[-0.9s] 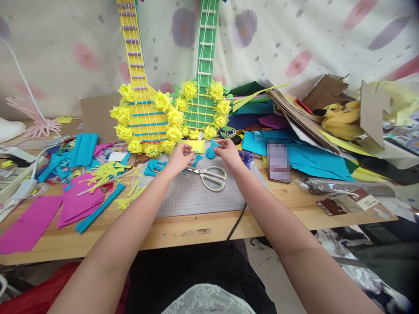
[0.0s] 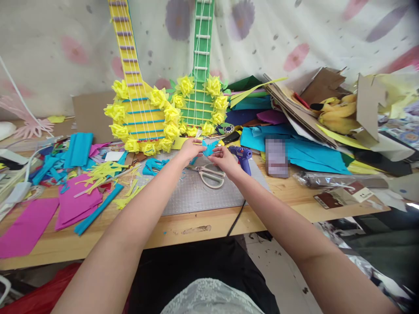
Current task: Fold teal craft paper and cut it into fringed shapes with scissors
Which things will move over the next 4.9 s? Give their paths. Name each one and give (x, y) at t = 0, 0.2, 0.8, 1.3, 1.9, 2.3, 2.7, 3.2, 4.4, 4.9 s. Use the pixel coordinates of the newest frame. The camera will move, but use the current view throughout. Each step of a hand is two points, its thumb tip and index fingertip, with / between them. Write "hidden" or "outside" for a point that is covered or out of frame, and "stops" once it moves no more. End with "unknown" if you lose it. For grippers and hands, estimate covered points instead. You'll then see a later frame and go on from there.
white-handled metal scissors: (208, 175) (208, 175) (208, 175) (204, 173) (209, 163) (211, 158) (210, 159) (207, 167) stops
bunch of teal paper scraps: (153, 167) (153, 167) (153, 167) (153, 167) (153, 167) (158, 166) (137, 165) (124, 168) (123, 173) (123, 173)
left hand: (209, 149)/(203, 143) (210, 145)/(206, 139) (209, 149)/(211, 141) (182, 141)/(188, 139) (172, 162)/(176, 155) (195, 169)/(196, 159) (153, 178)/(160, 173) (158, 175)/(162, 167) (113, 154)/(112, 155) (47, 160)/(39, 161)
right hand: (208, 158)/(214, 152) (211, 170)/(213, 165) (214, 173)/(211, 170) (210, 174)/(208, 169) (216, 169)/(212, 162) (217, 167)/(216, 160) (216, 167)/(216, 160) (212, 171)/(211, 165) (211, 171)/(210, 168) (211, 172)/(210, 169)

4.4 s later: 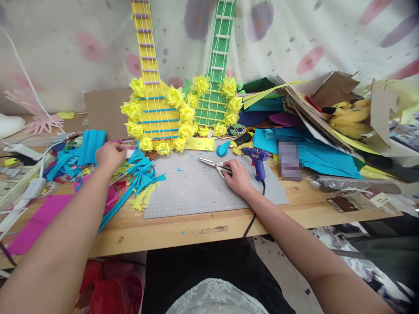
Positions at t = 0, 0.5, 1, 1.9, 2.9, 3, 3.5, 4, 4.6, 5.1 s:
white-handled metal scissors: (217, 167) (220, 167) (217, 165) (221, 171) (221, 167) (228, 161) (208, 171) (211, 173) (216, 172) (219, 170)
left hand: (126, 151)/(124, 152) (64, 156)/(58, 156) (102, 151)/(95, 155) (188, 177)/(189, 181) (191, 170)/(192, 172) (190, 166)/(190, 168) (199, 164)/(201, 166) (200, 165)/(201, 170) (204, 165)/(205, 169) (205, 164)/(208, 166)
right hand: (224, 171)/(223, 168) (225, 172)/(223, 169) (216, 166)/(215, 163) (212, 158)/(216, 158) (226, 170)/(228, 167) (227, 167)/(230, 164) (201, 179)/(210, 170) (200, 181)/(210, 181) (209, 178)/(216, 179) (203, 172)/(216, 176)

